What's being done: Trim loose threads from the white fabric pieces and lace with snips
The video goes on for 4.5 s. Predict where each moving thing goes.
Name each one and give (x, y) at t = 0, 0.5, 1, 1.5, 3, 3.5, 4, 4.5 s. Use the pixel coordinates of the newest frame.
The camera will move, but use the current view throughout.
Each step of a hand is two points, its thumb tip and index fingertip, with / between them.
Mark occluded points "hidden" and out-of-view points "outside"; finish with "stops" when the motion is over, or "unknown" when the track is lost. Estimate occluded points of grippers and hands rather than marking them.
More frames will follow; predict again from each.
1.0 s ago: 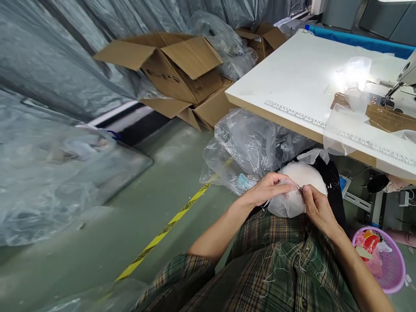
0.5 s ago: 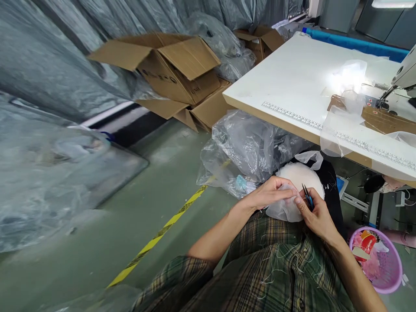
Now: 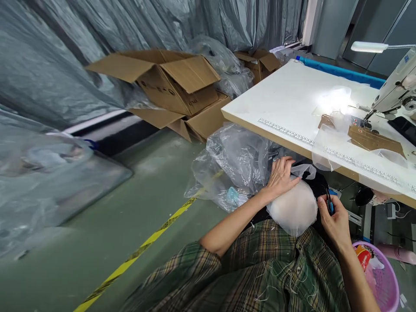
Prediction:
blue-handled thread snips: (330, 203) (301, 206) (302, 219) (288, 206) (332, 210) (323, 211) (307, 193) (306, 200)
stack of round white fabric pieces: (292, 206) (288, 201) (287, 207) (286, 206) (293, 206) (291, 206) (286, 198) (286, 207)
chain of sheer white fabric pieces: (330, 139) (317, 151) (306, 158) (308, 153) (316, 126) stops
left hand: (298, 175)/(296, 164) (282, 198)/(286, 182) (287, 208)/(279, 203) (284, 211)/(285, 210) (292, 178)/(290, 177) (264, 183)/(269, 187) (295, 233)/(302, 239) (293, 194)/(279, 198)
right hand: (317, 197)/(317, 202) (286, 198)/(281, 206) (287, 216)/(284, 223) (287, 202)/(290, 220) (322, 205)/(321, 209) (312, 205)/(309, 211) (294, 191)/(295, 195) (297, 200)/(299, 202)

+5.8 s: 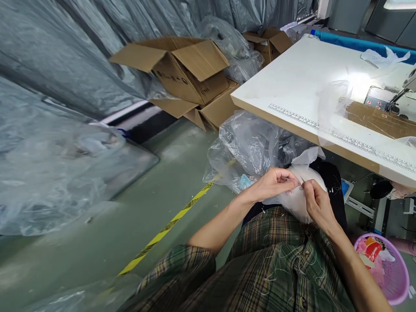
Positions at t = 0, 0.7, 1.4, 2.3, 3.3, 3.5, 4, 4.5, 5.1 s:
blue-handled thread snips: (304, 183) (332, 173) (330, 196) (307, 178) (330, 195) (335, 197) (331, 196) (320, 195) (329, 192)
stack of round white fabric pieces: (300, 193) (304, 191) (295, 203) (300, 195) (306, 198) stops
chain of sheer white fabric pieces: (332, 111) (332, 111) (318, 130) (317, 124) stops
left hand: (302, 186)/(299, 188) (297, 163)/(296, 161) (317, 184)/(308, 185) (305, 181)/(303, 184) (316, 193)/(308, 190) (316, 205)/(315, 193) (317, 191)/(314, 192) (313, 193)/(311, 197) (312, 198)/(311, 200)
right hand: (301, 184)/(300, 193) (319, 166)/(319, 162) (308, 196)/(311, 203) (307, 175)/(309, 191) (314, 193)/(312, 194) (318, 193)/(316, 195) (316, 192)/(316, 200) (322, 195)/(316, 211) (327, 194)/(316, 197)

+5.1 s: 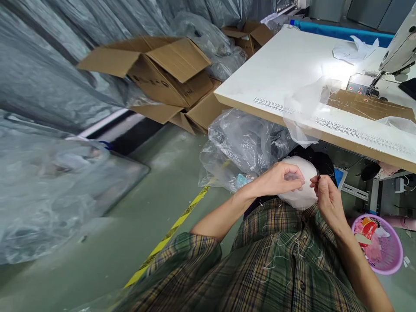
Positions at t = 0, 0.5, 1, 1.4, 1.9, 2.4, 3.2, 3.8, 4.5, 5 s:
blue-handled thread snips: (318, 177) (318, 207) (321, 196) (341, 193) (319, 172) (317, 152) (286, 212) (304, 167) (296, 174) (305, 178)
stack of round white fabric pieces: (298, 184) (297, 191) (297, 188) (300, 183) (292, 178) (298, 177) (296, 179) stops
chain of sheer white fabric pieces: (303, 113) (303, 113) (303, 113) (303, 113) (303, 113) (302, 117) (301, 129) (307, 118) stops
left hand: (303, 183)/(302, 186) (307, 227)/(311, 194) (303, 209)/(312, 180) (308, 179)/(307, 169) (307, 190)/(310, 175) (300, 173)/(303, 160) (301, 172)/(307, 176) (294, 170)/(292, 171) (291, 172)/(291, 177) (293, 175)/(293, 180)
right hand: (316, 178)/(308, 183) (299, 218)/(300, 214) (309, 193)/(309, 204) (328, 183)/(329, 189) (315, 166)/(308, 172) (304, 146)/(304, 150) (292, 205)/(281, 205) (308, 160)/(297, 176) (296, 170)/(293, 182) (292, 177)/(295, 180)

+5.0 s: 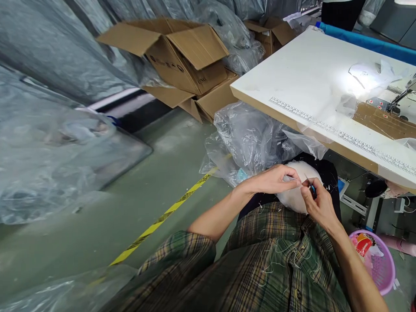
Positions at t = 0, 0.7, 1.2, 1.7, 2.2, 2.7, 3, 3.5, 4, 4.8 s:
blue-handled thread snips: (311, 188) (343, 189) (332, 185) (311, 183) (308, 180) (313, 182) (325, 201) (344, 190) (329, 160) (336, 172)
chain of sheer white fabric pieces: (318, 130) (318, 130) (316, 134) (331, 120) (331, 122) (330, 122) (330, 122) (330, 122) (330, 122) (320, 114)
left hand: (300, 183)/(298, 188) (323, 152)/(311, 146) (313, 179)/(303, 172) (308, 179)/(303, 182) (306, 180)/(301, 183) (307, 180)/(302, 184) (307, 188)/(306, 183) (300, 160)/(295, 155) (316, 154)/(308, 140) (310, 153)/(304, 157)
right hand: (299, 185)/(300, 188) (335, 181)/(333, 187) (316, 183)/(318, 178) (314, 177)/(312, 195) (310, 175)/(309, 193) (312, 178)/(303, 188) (311, 196)/(313, 206) (333, 180)/(331, 181) (321, 154)/(317, 152) (323, 166)/(316, 156)

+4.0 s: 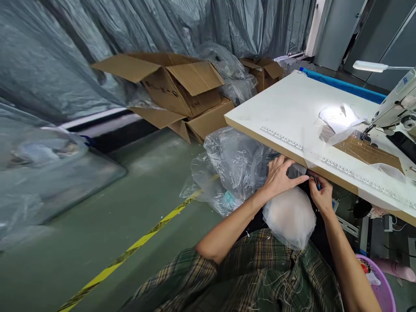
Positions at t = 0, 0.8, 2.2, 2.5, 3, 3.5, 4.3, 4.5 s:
blue-handled thread snips: (317, 183) (323, 196) (295, 203) (299, 197) (298, 201) (304, 207) (331, 210) (326, 196)
chain of sheer white fabric pieces: (315, 149) (305, 144) (294, 164) (295, 169) (298, 174) stops
left hand: (304, 177)/(297, 164) (297, 180)/(293, 183) (292, 201)/(292, 205) (293, 201)/(291, 205) (291, 199)/(291, 202) (295, 202)/(293, 205) (308, 249)/(313, 213) (308, 247)/(315, 218)
right hand: (310, 177)/(306, 175) (310, 191)/(305, 180) (297, 199)/(293, 215) (300, 193)/(291, 206) (299, 196)/(292, 210) (292, 206)/(292, 212) (321, 202)/(318, 201) (316, 190)/(314, 188)

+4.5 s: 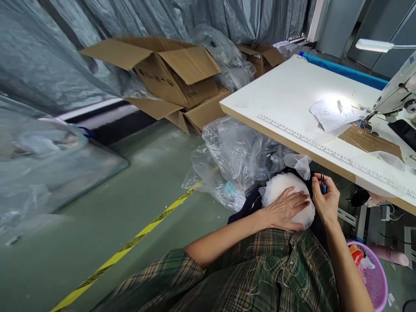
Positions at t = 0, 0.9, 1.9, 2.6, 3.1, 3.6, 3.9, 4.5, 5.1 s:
blue-handled thread snips: (323, 185) (310, 187) (303, 181) (308, 209) (333, 204) (319, 181) (314, 185) (305, 173) (305, 176)
chain of sheer white fabric pieces: (298, 163) (315, 146) (313, 156) (313, 156) (318, 154) (289, 167) hidden hidden hidden
left hand: (304, 233)/(312, 206) (292, 179)/(296, 169) (293, 186)/(292, 187) (299, 198)/(298, 199) (305, 163)/(300, 164) (296, 183)/(303, 186) (297, 174)/(298, 168) (300, 175)/(299, 175) (299, 176)/(297, 178)
right hand: (313, 178)/(311, 177) (297, 182)/(293, 185) (303, 179)/(296, 190) (296, 203)/(297, 208) (322, 197)/(320, 195) (310, 180)/(305, 182) (300, 176)/(296, 185) (309, 169)/(304, 185) (305, 175)/(301, 187)

